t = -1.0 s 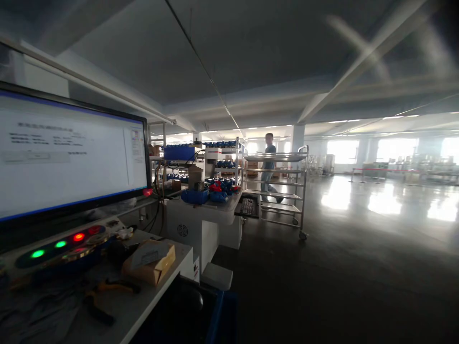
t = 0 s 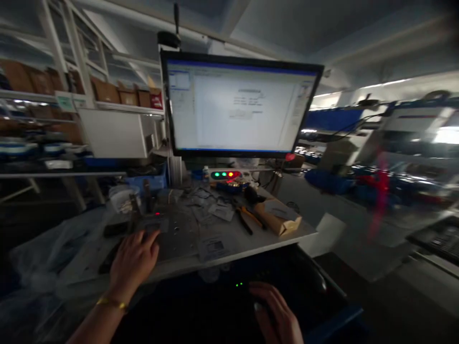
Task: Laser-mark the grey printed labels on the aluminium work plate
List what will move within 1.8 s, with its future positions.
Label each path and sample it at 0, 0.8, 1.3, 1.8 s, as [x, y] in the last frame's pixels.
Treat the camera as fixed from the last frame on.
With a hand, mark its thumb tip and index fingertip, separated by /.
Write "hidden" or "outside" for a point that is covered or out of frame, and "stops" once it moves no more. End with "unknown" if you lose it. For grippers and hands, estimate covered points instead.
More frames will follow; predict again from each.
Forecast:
left hand: [150, 246]/[156, 234] [160, 240]/[163, 230] [157, 245]/[163, 233] [161, 235]/[165, 224]
right hand: [256, 304]/[250, 294] [285, 326]/[273, 312] unknown

